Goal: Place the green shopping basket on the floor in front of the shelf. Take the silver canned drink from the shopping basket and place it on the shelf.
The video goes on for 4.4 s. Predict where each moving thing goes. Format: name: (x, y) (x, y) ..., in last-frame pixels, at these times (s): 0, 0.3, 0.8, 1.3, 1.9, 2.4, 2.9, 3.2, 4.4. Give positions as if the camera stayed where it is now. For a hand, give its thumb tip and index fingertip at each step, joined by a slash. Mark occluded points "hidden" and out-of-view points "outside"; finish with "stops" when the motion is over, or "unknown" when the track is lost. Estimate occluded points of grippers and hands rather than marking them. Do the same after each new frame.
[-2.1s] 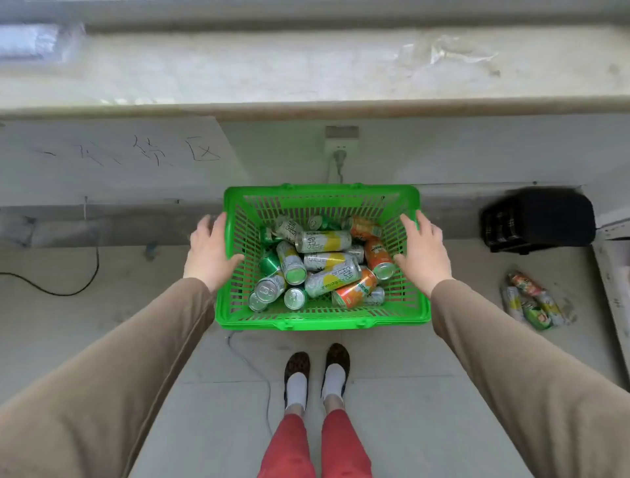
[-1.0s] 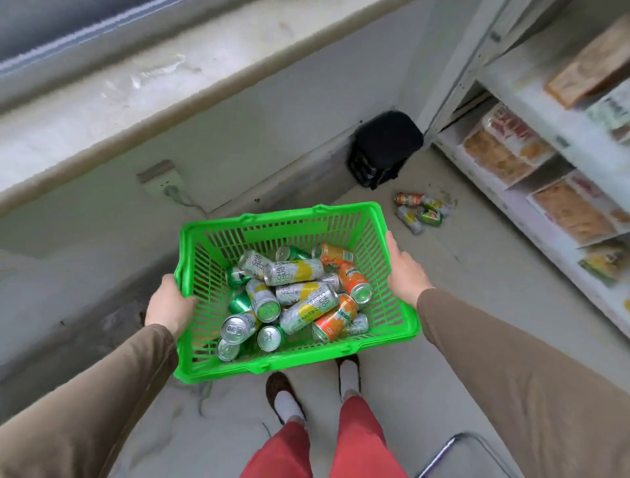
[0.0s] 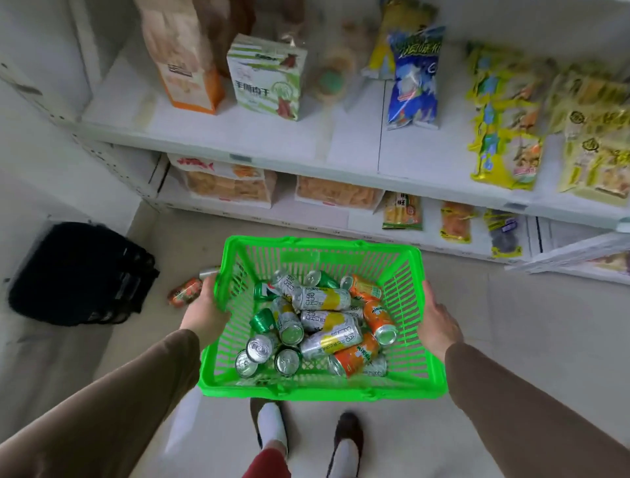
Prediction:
green shopping basket: (321, 317) (327, 283) (327, 277) (326, 264) stops
silver and yellow can: (323, 299) (323, 299) (323, 299) (324, 264) (308, 232) hidden outside outside outside
left hand: (225, 314)/(218, 274) (255, 279)/(248, 256) (264, 278)/(256, 258) (310, 274)/(299, 249) (303, 268)/(278, 227) outside outside outside outside
right hand: (432, 324)/(429, 276) (406, 297)/(410, 258) (390, 289)/(402, 259) (325, 273)/(322, 247) (300, 248)/(313, 230) outside outside outside outside

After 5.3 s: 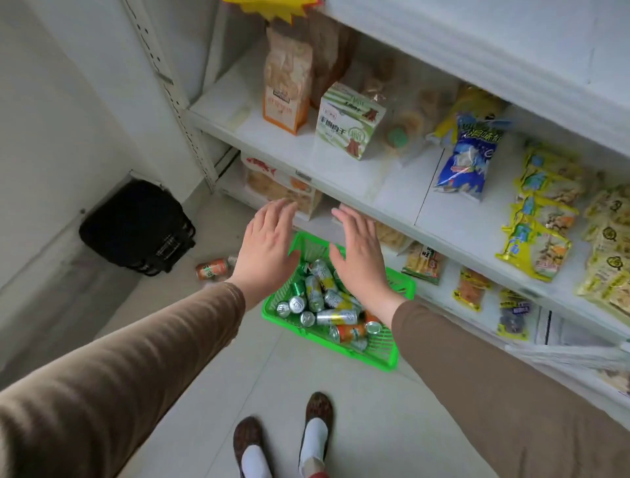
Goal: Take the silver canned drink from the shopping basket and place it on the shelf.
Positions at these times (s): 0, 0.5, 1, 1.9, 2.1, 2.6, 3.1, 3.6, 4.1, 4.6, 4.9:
silver and yellow can: (297, 304) (297, 304) (299, 293) outside outside outside outside outside outside stops
left hand: (293, 253)/(293, 205) (292, 310)/(292, 281) (287, 313)/(283, 286) (382, 0)/outside outside outside outside outside outside (329, 95)/(339, 5) (290, 226)/(298, 172)
right hand: (334, 245)/(336, 210) (311, 311)/(309, 285) (295, 307)/(299, 291) outside outside outside outside outside outside (374, 86)/(404, 12) (331, 219)/(344, 178)

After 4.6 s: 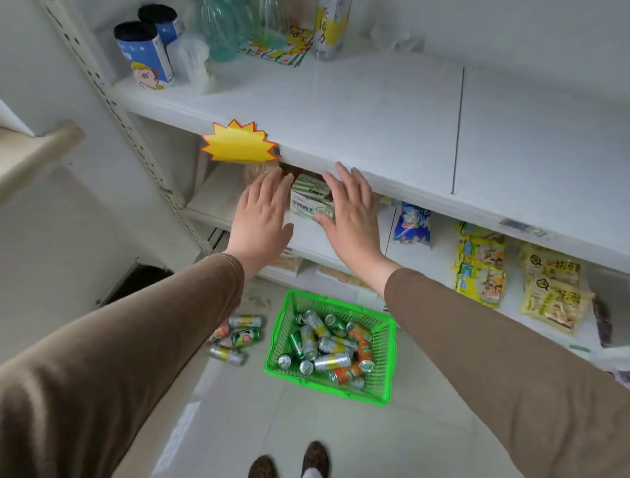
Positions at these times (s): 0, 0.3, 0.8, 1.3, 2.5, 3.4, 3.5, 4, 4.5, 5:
silver and yellow can: (333, 362) (333, 362) (333, 362) (327, 362) (302, 96) (318, 45) (319, 42) (326, 39) (327, 25) (327, 25)
left hand: (290, 225)/(288, 177) (277, 303)/(278, 264) (295, 359)/(294, 335) (301, 364)/(298, 346) (276, 143)/(261, 89) (288, 71)/(280, 29) (290, 69)/(283, 27) (290, 71)/(284, 31) (285, 134)/(274, 89) (273, 314)/(271, 275)
right hand: (317, 216)/(328, 175) (307, 293)/(312, 262) (320, 357)/(314, 336) (338, 364)/(330, 352) (292, 92)/(319, 45) (300, 55)/(323, 40) (302, 52)/(324, 36) (308, 49)/(334, 34) (306, 115)/(321, 76) (308, 289)/(307, 263)

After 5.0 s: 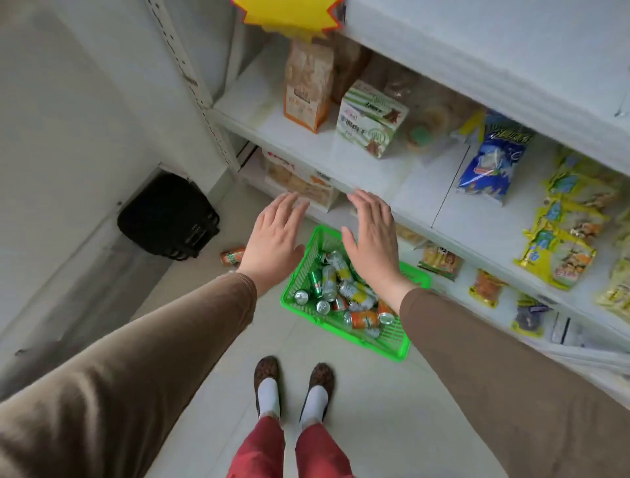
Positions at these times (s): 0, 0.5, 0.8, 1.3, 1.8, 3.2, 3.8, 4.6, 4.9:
silver and yellow can: (329, 283) (329, 283) (325, 275) (333, 257) outside outside outside stops
left hand: (299, 250)/(303, 203) (317, 296)/(317, 269) (318, 292)/(317, 268) (311, 278)/(311, 247) (340, 97)/outside outside outside (318, 285)/(317, 245) (316, 301)/(315, 273)
right hand: (347, 227)/(352, 195) (339, 292)/(348, 276) (320, 284)/(333, 281) (331, 267)/(346, 256) outside outside outside (364, 266)/(365, 241) (340, 293)/(342, 278)

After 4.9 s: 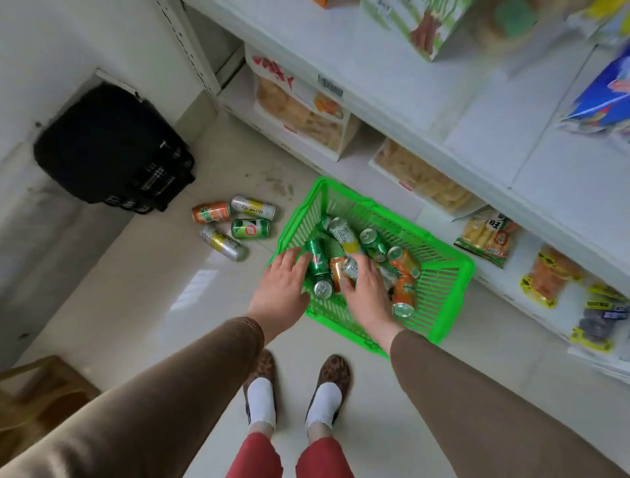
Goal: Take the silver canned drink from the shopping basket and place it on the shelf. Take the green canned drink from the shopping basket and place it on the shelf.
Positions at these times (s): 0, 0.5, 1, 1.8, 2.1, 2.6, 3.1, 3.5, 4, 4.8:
green soda can: (317, 256) (317, 256) (326, 243) hidden hidden hidden hidden hidden hidden hidden
left hand: (306, 291)/(308, 250) (313, 268)/(313, 242) (312, 273)/(316, 232) unknown
right hand: (344, 281)/(350, 259) (318, 255)/(327, 241) (317, 254)/(339, 237) unknown

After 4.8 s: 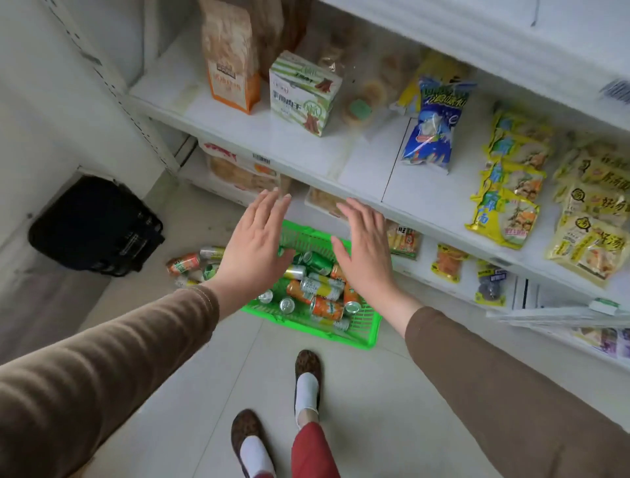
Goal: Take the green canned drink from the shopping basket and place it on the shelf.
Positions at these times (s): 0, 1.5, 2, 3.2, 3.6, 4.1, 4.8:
silver and yellow can: (320, 288) (316, 270) (360, 119) outside outside outside hidden
left hand: (290, 251)/(285, 199) (290, 289)/(284, 258) (284, 186)/(270, 103) outside outside outside (285, 228)/(268, 168)
right hand: (335, 237)/(342, 204) (308, 279)/(327, 268) (347, 125)/(342, 114) outside outside outside (314, 206)/(325, 164)

